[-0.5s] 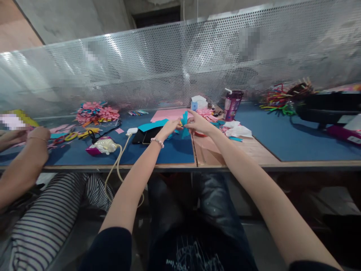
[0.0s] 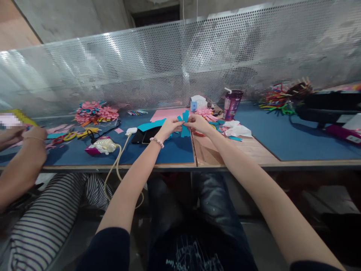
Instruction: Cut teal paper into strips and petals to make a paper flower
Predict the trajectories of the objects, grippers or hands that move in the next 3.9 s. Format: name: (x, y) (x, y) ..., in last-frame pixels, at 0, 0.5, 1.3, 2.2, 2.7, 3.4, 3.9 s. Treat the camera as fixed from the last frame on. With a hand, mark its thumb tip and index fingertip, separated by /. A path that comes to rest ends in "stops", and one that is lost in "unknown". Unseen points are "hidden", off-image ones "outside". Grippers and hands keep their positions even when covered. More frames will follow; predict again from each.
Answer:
right hand: (184, 124)/(187, 123) (183, 120)/(185, 124) (185, 119)/(186, 121) (184, 120)/(185, 120) (182, 119)/(184, 121) (182, 124)/(185, 125) (179, 133)/(183, 132)

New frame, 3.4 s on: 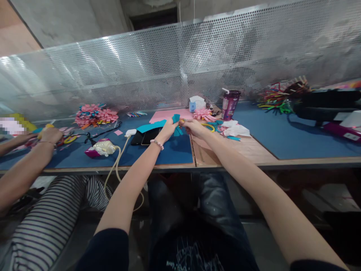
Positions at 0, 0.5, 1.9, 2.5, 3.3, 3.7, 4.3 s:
bunch of teal paper strips: (177, 125) (178, 124) (182, 127) (182, 123) (188, 116) (189, 116) (181, 136)
left hand: (182, 122)/(185, 120) (183, 121)/(185, 120) (187, 125)/(190, 126) (185, 122)/(189, 121) (182, 120)/(184, 122) (180, 121)/(181, 121) (157, 128)/(158, 128)
right hand: (181, 125)/(184, 125) (178, 134)/(182, 133) (181, 119)/(183, 120) (181, 119)/(184, 121) (188, 112)/(191, 116) (188, 113)/(191, 111) (185, 124)/(186, 125)

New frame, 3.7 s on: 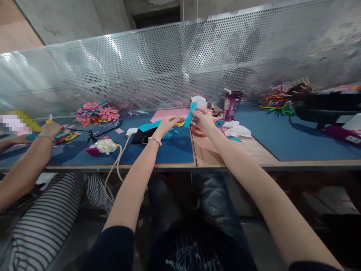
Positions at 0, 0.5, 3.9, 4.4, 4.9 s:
bunch of teal paper strips: (190, 116) (181, 135) stops
teal paper sheet: (149, 126) (155, 124) (160, 108) (154, 103) (146, 101)
red and yellow scissors: (200, 132) (200, 132) (201, 108) (198, 111) (196, 114)
left hand: (181, 120)/(182, 120) (158, 127)/(158, 128) (148, 112)/(149, 114) (143, 112)/(144, 112) (138, 114)/(139, 115)
right hand: (190, 113)/(192, 110) (186, 124)/(187, 125) (198, 107)/(200, 114) unknown

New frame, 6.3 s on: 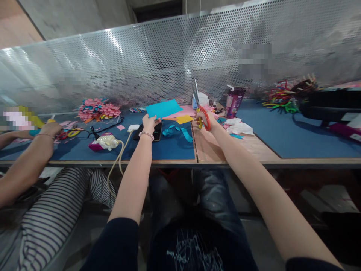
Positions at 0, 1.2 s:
teal paper sheet: (164, 109) (162, 101)

